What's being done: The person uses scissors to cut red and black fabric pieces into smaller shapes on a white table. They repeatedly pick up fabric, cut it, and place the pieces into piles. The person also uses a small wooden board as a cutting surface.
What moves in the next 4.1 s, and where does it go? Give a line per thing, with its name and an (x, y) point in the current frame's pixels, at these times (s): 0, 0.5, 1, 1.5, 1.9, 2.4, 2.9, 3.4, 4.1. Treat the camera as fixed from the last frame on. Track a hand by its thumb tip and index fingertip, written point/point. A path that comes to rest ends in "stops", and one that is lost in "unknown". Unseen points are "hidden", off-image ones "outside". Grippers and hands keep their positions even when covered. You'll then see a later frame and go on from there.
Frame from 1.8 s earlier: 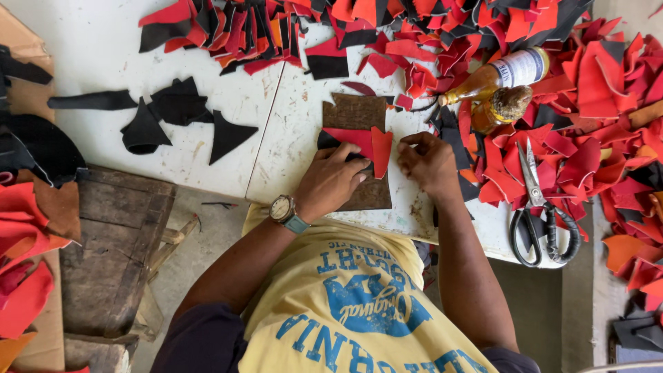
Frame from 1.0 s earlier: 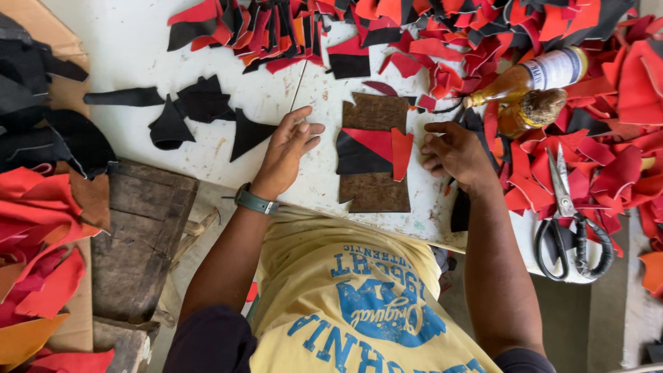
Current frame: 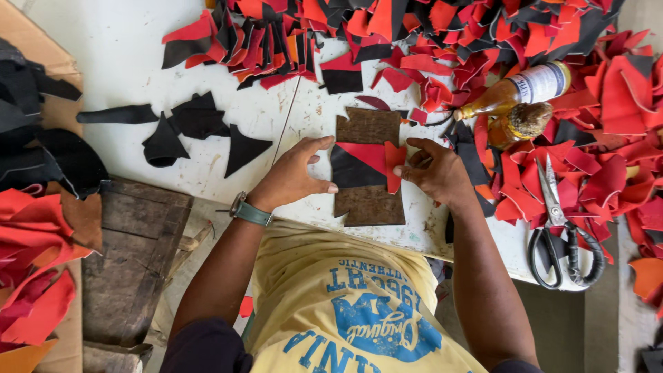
narrow tapered red fabric piece: (394, 166) (395, 166) (394, 165) (394, 165) (394, 165) (394, 165) (395, 166) (424, 168) (424, 168)
left hand: (333, 190)/(333, 139) (336, 181)/(331, 137) (336, 185)/(335, 142) (304, 138)/(315, 121) (293, 132)/(310, 116) (310, 144)/(319, 125) (363, 185)/(367, 166) stops
right hand: (394, 171)/(409, 143) (392, 171)/(407, 148) (398, 165)/(411, 143) (410, 152)/(419, 142) (408, 151)/(416, 143) (404, 151)/(413, 142) (400, 163)/(412, 149) (493, 149)/(496, 139) (578, 197)/(586, 189)

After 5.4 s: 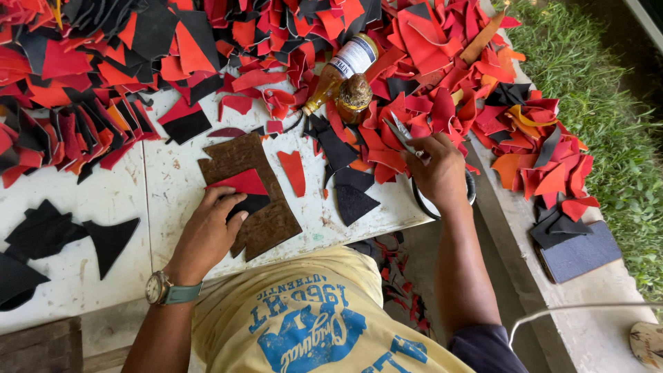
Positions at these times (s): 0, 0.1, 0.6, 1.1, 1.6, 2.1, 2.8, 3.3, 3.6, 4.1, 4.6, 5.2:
wide red fabric scrap: hidden hidden (397, 112) (402, 98) (300, 177) (273, 179) (272, 180) (268, 174) stops
left hand: (245, 213)/(243, 196) (244, 214)/(243, 197) (243, 214)/(242, 198) (242, 215)/(242, 198) (242, 219)/(241, 200) (242, 218)/(240, 200) (243, 219)/(259, 193) (267, 217)/(263, 189) (251, 215)/(260, 188) (237, 216)/(260, 191) (237, 213)/(259, 190) (254, 219)/(261, 189)
right hand: (399, 154)/(409, 141) (386, 147)/(396, 131) (374, 124)/(382, 107) (406, 104)/(406, 105) (315, 169)/(307, 155) (273, 177)/(275, 165) (272, 178)/(276, 165) (303, 189)/(297, 175) (290, 184)/(286, 166) (277, 181)/(292, 174) (276, 179)/(292, 175) (278, 190)/(272, 173)

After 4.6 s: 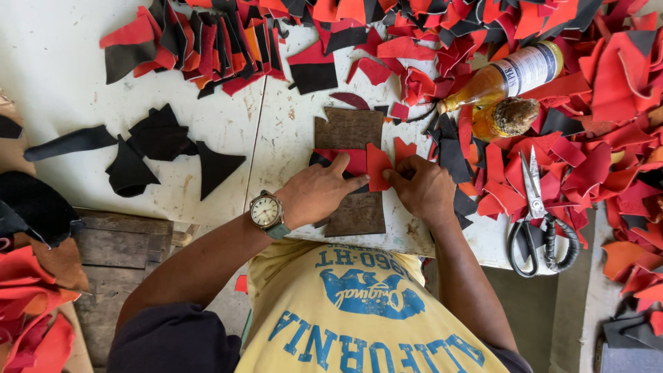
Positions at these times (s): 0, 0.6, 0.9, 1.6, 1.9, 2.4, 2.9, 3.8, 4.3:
crimson and black fabric patch: (340, 166) (338, 170) (350, 173) (359, 176) (355, 202) (324, 202) (324, 203) (334, 182) (109, 66)
wide red fabric scrap: (378, 167) (377, 166) (376, 167) (390, 160) (376, 147) (329, 121) (332, 124) hidden hidden
left hand: (337, 193)/(365, 178) (349, 204)/(365, 177) (340, 176)/(353, 147) (358, 164)/(348, 153) (340, 188)/(333, 179) (322, 196)/(317, 184) (319, 196)/(316, 184) (319, 175)/(316, 160) (106, 57)/(97, 25)
right hand: (385, 174)/(400, 175) (387, 191)/(388, 171) (385, 192)/(385, 176) (403, 167)/(398, 160) (395, 153)/(389, 146) (369, 134)/(370, 119) (334, 116)/(327, 98) (359, 190)/(352, 167) (374, 188)/(373, 172)

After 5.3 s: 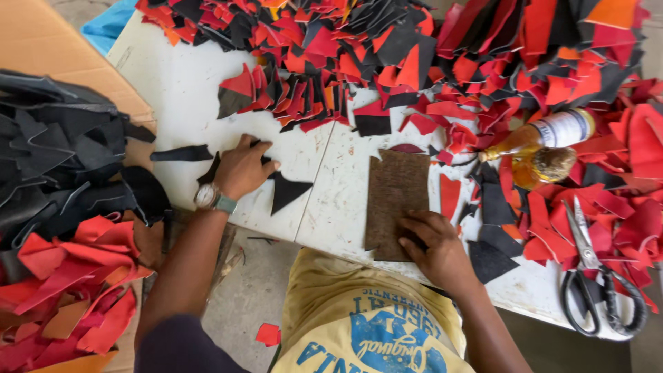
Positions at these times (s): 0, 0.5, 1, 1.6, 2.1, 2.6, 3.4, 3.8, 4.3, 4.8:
small brown wooden board: (399, 205) (406, 219) stops
orange-red and black fabric patch: (415, 64) (415, 64) (423, 52) (407, 69) (441, 63) (421, 165) (420, 173) stops
jagged black fabric scrap: (257, 157) (262, 172) stops
left hand: (280, 167)/(271, 143) (377, 106)/(377, 92) (439, 65)/(436, 61) (404, 63)/(399, 38) (438, 54)/(432, 31) (411, 157)/(410, 146) outside outside outside (413, 170)/(407, 137)
right hand: (404, 240)/(405, 222) (411, 248)/(412, 232) (417, 249)/(418, 234) (414, 250)/(415, 233) (434, 253)/(438, 233) (570, 261)/(584, 251) (460, 225)/(469, 204) (450, 228)/(455, 212) (454, 227)/(458, 213) (587, 280)/(606, 271)

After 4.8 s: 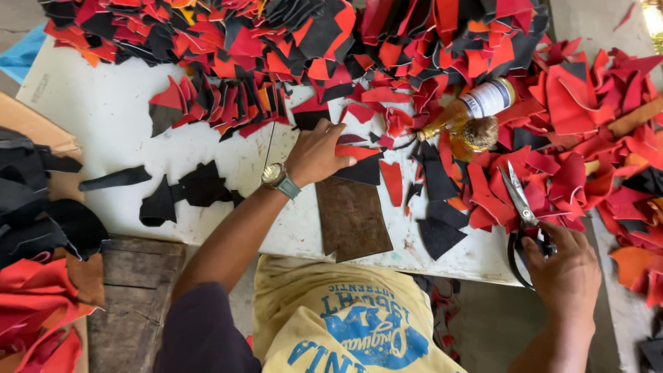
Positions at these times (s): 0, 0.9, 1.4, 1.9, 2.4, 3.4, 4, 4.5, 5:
orange-red and black fabric patch: (358, 164) (340, 199) (342, 201) (391, 204) (386, 167) (358, 189) (391, 166) (360, 133) (358, 134)
large black-handled scissors: (528, 220) (534, 221) (596, 273) (475, 198) (436, 204) (547, 229) (483, 173) (408, 197) (401, 198)
left hand: (352, 159)/(341, 128) (334, 185)/(336, 180) (333, 180)/(333, 184) (376, 199)/(383, 187) (374, 164)/(374, 155) (352, 184)/(349, 177) (374, 201)/(374, 160) (389, 160)/(382, 137) (389, 156)/(385, 144)
right hand: (525, 239)/(540, 227) (538, 267)/(564, 243) (560, 272)/(575, 271) (413, 217)/(430, 207) (417, 245)/(417, 226) (515, 239)/(528, 249) (416, 192)/(432, 192) (387, 232)/(387, 219) (381, 228)/(383, 215)

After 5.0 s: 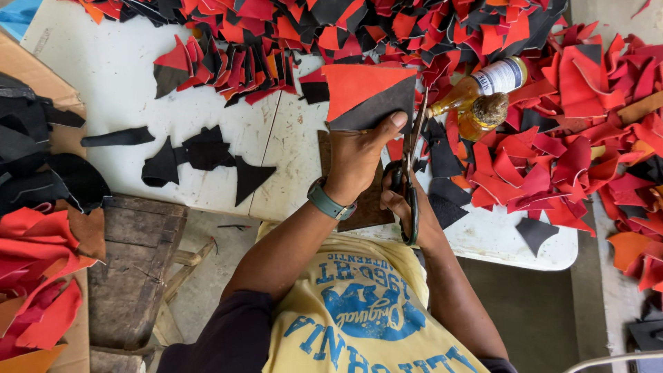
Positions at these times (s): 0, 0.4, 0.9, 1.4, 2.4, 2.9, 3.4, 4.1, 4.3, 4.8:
small brown wooden board: (365, 199) (365, 199) (365, 199) (365, 199) (347, 173) (353, 169) stops
narrow tapered red fabric piece: (395, 148) (395, 148) (395, 148) (395, 148) (395, 148) (395, 148) (389, 151) (386, 170) (377, 173) (378, 172)
orange-red and black fabric patch: (369, 96) (367, 98) (371, 110) (358, 159) (346, 174) (344, 170) stops
large black-handled scissors: (407, 166) (405, 167) (409, 161) (561, 210) (537, 200) stops
left hand: (399, 118)/(396, 106) (397, 119)/(391, 100) (396, 133)/(391, 117) (348, 169)/(343, 154) (330, 153)/(331, 153) (359, 220)/(358, 195) (361, 220)/(357, 189) (358, 207)/(357, 190) stops
right hand: (385, 195)/(387, 184) (385, 192)/(388, 193) (388, 182)/(391, 187) (527, 238)/(560, 235) (370, 241)/(370, 210) (381, 243)/(377, 222) (391, 158)/(399, 132) (394, 161)/(395, 156) (385, 161)/(390, 158) (415, 159)/(420, 152)

